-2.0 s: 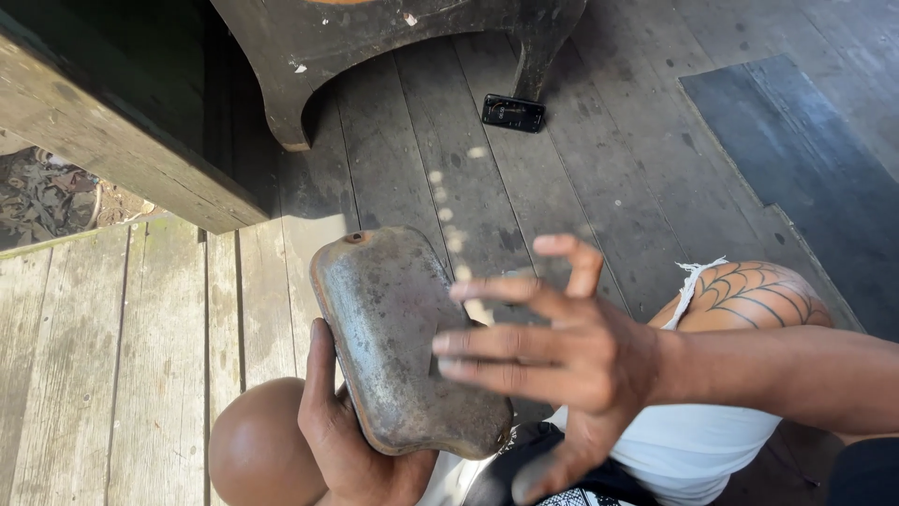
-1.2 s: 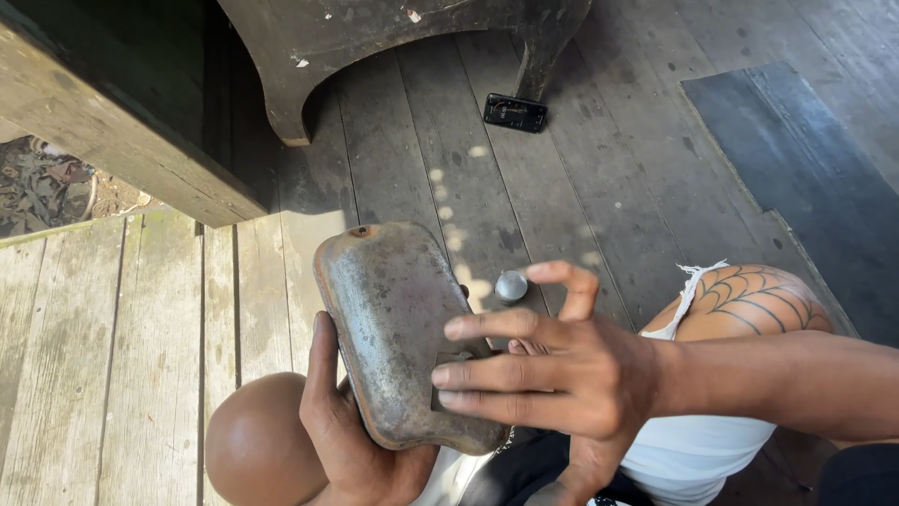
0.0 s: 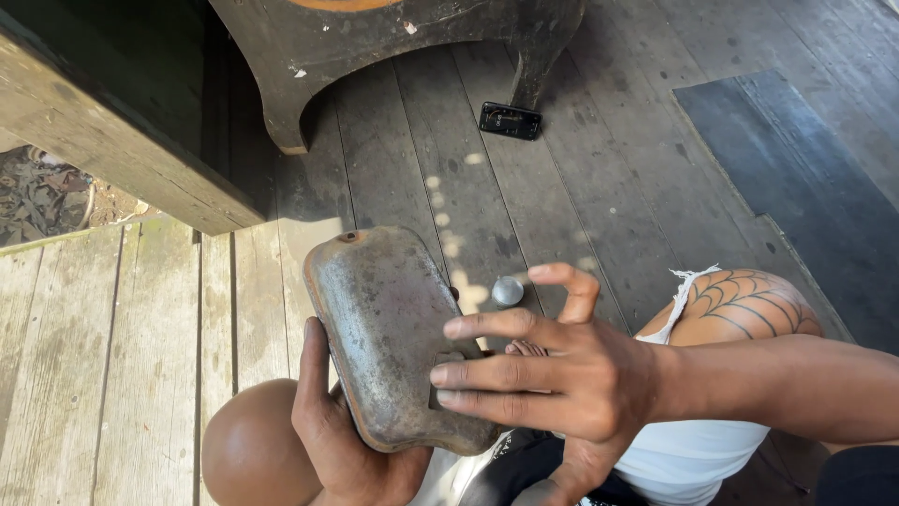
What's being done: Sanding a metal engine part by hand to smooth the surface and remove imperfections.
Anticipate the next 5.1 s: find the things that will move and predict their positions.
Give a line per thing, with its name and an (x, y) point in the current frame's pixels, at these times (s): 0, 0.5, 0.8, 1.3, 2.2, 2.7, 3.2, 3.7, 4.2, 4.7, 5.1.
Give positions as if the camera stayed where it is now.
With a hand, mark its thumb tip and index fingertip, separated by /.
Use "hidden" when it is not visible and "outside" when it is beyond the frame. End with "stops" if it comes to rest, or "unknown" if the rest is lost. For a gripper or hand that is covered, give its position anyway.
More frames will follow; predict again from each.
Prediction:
rusty metal engine cover: (395, 342) (399, 338) (403, 342) (404, 340) (417, 344) (417, 347) (415, 347) (413, 351) (415, 351) (419, 349) (405, 345)
small dark piece of sandpaper: (442, 382) (442, 315) (443, 389) (438, 386) (444, 386) (448, 414) (449, 426) (444, 410) (442, 391) (437, 364) (432, 412)
left hand: (307, 327)/(381, 282) (306, 324)/(379, 280) (311, 336)/(381, 290) (315, 337)/(384, 293) (329, 338)/(395, 294) (330, 340)/(397, 297) (327, 337)/(398, 291) (323, 344)/(390, 297) (326, 343)/(393, 299) (329, 341)/(395, 299) (318, 339)/(386, 299)
right hand: (547, 501)/(454, 405) (537, 451)/(450, 375) (554, 503)/(460, 413) (546, 505)/(451, 405) outside/(456, 412) outside/(452, 418) (580, 505)/(455, 421) (565, 502)/(449, 402) (564, 489)/(447, 386) (554, 465)/(443, 371) outside/(435, 420)

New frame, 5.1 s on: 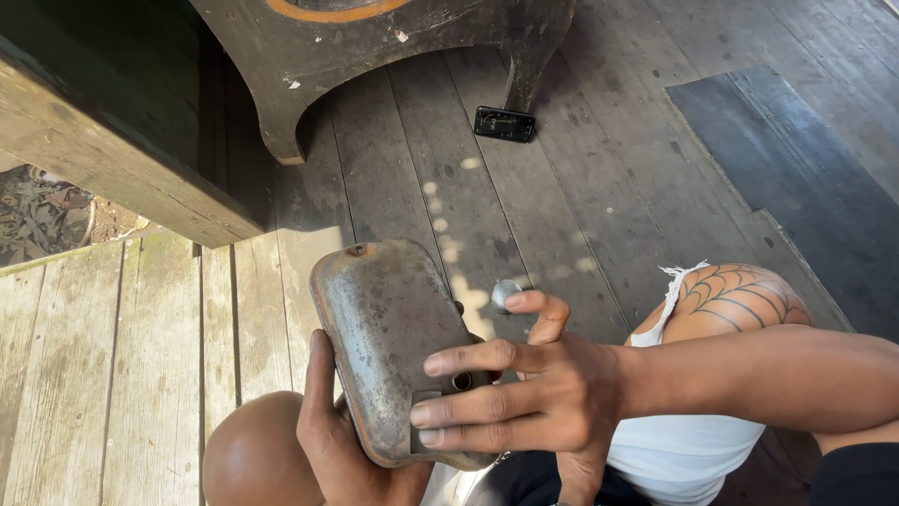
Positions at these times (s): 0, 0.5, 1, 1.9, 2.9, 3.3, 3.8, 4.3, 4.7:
rusty metal engine cover: (399, 354) (410, 362) (403, 360) (410, 358) (398, 359) (424, 368) (408, 356) (410, 358) (415, 359)
small dark piece of sandpaper: (424, 422) (431, 394) (438, 434) (441, 430) (437, 441) (426, 349) (434, 418) (435, 424) (429, 376)
left hand: (312, 352)/(380, 309) (320, 358)/(382, 315) (314, 358)/(375, 311) (324, 352)/(388, 309) (312, 356)/(375, 311) (335, 355)/(401, 317) (322, 352)/(388, 310) stops
right hand: outside/(428, 429) outside/(435, 394) outside/(438, 427) outside/(445, 434) outside/(441, 445) (545, 466)/(428, 362) (576, 503)/(437, 423) outside/(443, 431) (562, 481)/(430, 398)

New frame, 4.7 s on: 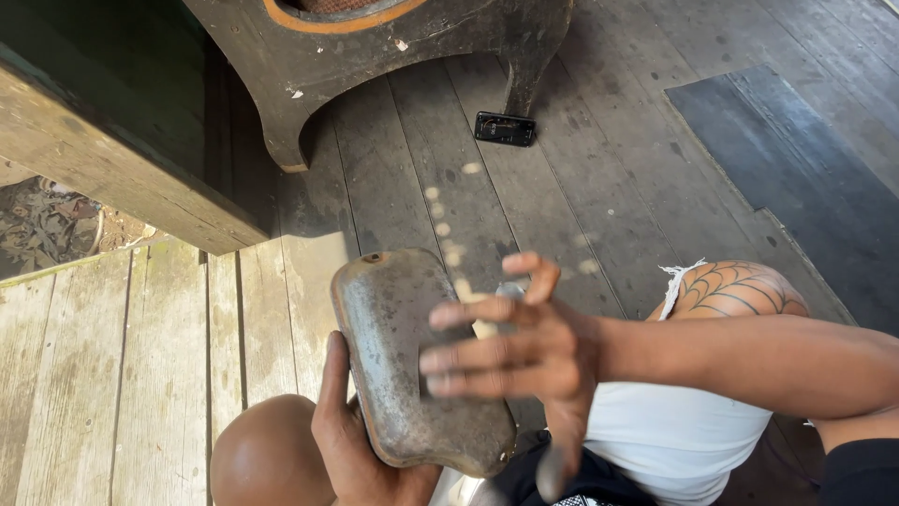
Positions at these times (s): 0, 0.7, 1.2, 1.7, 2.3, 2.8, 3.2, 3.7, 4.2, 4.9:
rusty metal engine cover: (417, 361) (422, 370) (427, 377) (429, 375) (440, 377) (434, 375) (432, 371) (434, 373) (427, 381) (451, 384)
small dark piece of sandpaper: (430, 375) (434, 374) (438, 351) (437, 347) (431, 272) (430, 296) (434, 281) (438, 286) (426, 278) (447, 440)
left hand: (328, 352)/(392, 312) (328, 358)/(388, 315) (337, 368)/(393, 332) (336, 359)/(398, 320) (347, 356)/(411, 319) (332, 356)/(399, 313) (335, 355)/(405, 312) (335, 357)/(404, 315) (331, 368)/(388, 327) (368, 362)/(431, 329)
right hand: (562, 476)/(432, 397) (588, 490)/(446, 430) (557, 441)/(438, 361) (560, 461)/(442, 391) (535, 408)/(432, 322) (591, 505)/(446, 439) (565, 472)/(439, 391) (564, 486)/(437, 407) (561, 476)/(431, 390) outside/(448, 447)

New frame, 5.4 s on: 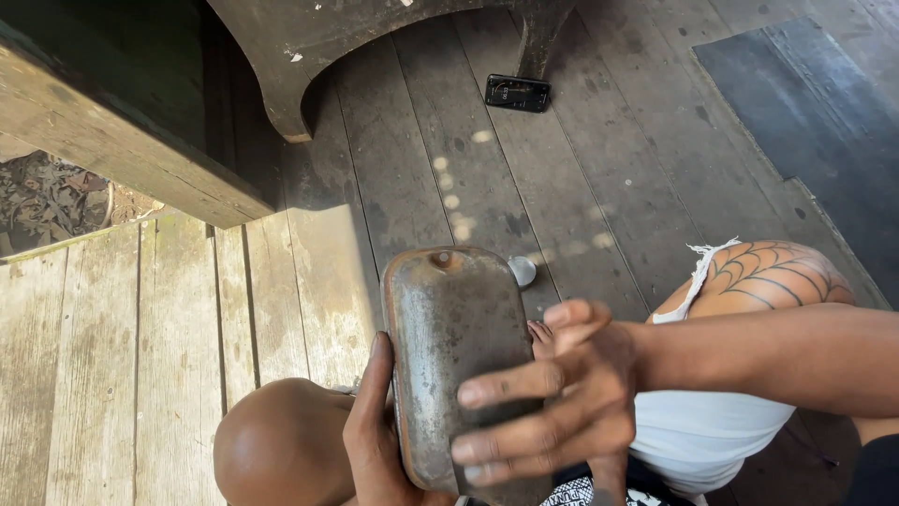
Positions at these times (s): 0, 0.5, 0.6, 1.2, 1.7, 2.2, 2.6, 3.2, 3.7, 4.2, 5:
rusty metal engine cover: (462, 374) (445, 366) (449, 371) (436, 362) (426, 355) (434, 364) (435, 372) (445, 357) (443, 369) (443, 369) (441, 354)
small dark piece of sandpaper: (465, 468) (458, 412) (447, 293) (449, 279) (448, 272) (462, 362) (467, 369) (472, 307) (469, 371) (470, 374) (464, 337)
left hand: (375, 352)/(437, 313) (354, 348)/(419, 311) (354, 348)/(416, 309) (342, 346)/(407, 306) (331, 342)/(404, 295) (338, 350)/(399, 308) (334, 343)/(403, 298) (354, 348)/(421, 314) (353, 346)/(422, 309) (353, 344)/(426, 306) (346, 343)/(423, 303)
right hand: outside/(468, 458) (595, 490)/(455, 408) (554, 403)/(447, 311) (558, 412)/(452, 320) (546, 393)/(449, 303) (584, 445)/(457, 349) (558, 384)/(466, 301) (578, 441)/(472, 357) (554, 419)/(472, 384) (580, 454)/(469, 368) (548, 401)/(469, 346)

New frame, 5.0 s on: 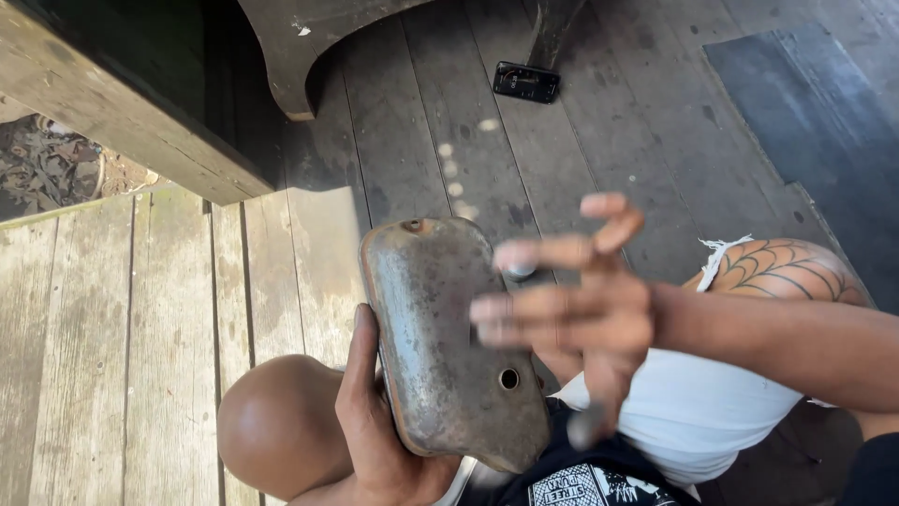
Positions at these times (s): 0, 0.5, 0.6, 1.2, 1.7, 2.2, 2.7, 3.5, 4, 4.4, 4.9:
rusty metal engine cover: (449, 343) (469, 348) (472, 363) (477, 355) (462, 348) (456, 347) (453, 346) (430, 349) stops
small dark piece of sandpaper: (479, 325) (475, 298) (475, 317) (470, 342) (476, 324) (481, 316) (488, 325) (480, 410) (489, 429) (489, 398) (495, 391)
left hand: (356, 328)/(433, 293) (380, 332)/(447, 292) (382, 334)/(447, 295) (389, 327)/(461, 300) (373, 327)/(447, 294) (367, 327)/(442, 292) (360, 328)/(434, 294) (340, 333)/(409, 295) stops
right hand: (562, 390)/(483, 334) (599, 495)/(472, 392) (598, 490)/(467, 377) (595, 434)/(473, 337) (558, 381)/(483, 338) (578, 429)/(484, 352) (600, 479)/(485, 370) (597, 478)/(486, 415) (598, 500)/(490, 422) (608, 473)/(492, 413) (596, 495)/(489, 398)

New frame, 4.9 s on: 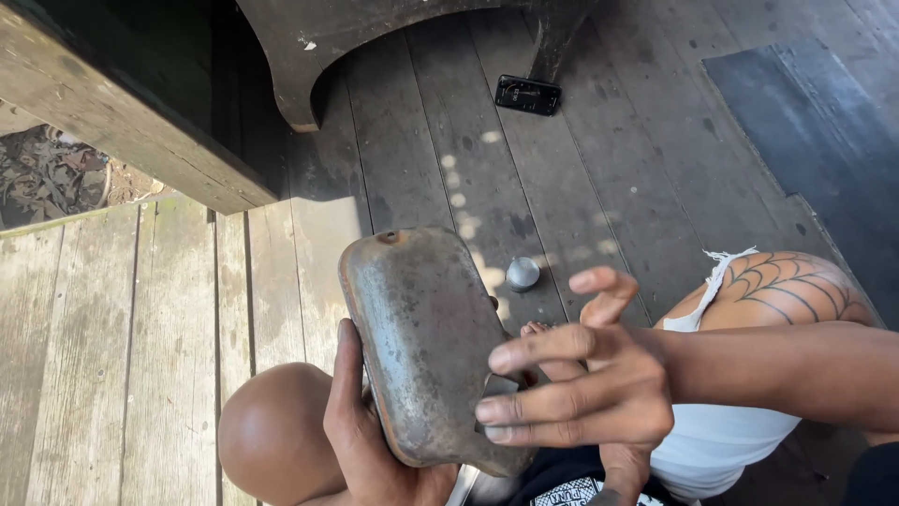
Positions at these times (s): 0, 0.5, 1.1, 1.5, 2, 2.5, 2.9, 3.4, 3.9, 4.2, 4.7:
rusty metal engine cover: (433, 350) (429, 341) (467, 382) (460, 380) (461, 354) (445, 349) (426, 353) (419, 353) (428, 347) (437, 343) (451, 359)
small dark piece of sandpaper: (496, 398) (493, 322) (567, 256) (665, 216) (547, 350) (493, 376) (474, 390) (463, 388) (455, 397) (460, 396) (455, 443)
left hand: (337, 336)/(408, 295) (336, 336)/(409, 288) (355, 355)/(450, 301) (354, 361)/(456, 291) (359, 338)/(427, 292) (347, 332)/(422, 290) (339, 341)/(408, 304) (345, 356)/(377, 315) (339, 330)/(412, 298) (351, 333)/(417, 301) (353, 333)/(432, 308)
right hand: (598, 505)/(490, 404) (562, 396)/(498, 345) (587, 278)/(581, 274) (654, 219)/(646, 199) (550, 356)/(542, 345) (579, 477)/(490, 376) (573, 485)/(475, 422) (562, 476)/(460, 392) (556, 483)/(450, 382) (561, 494)/(460, 393) (554, 491)/(455, 440)

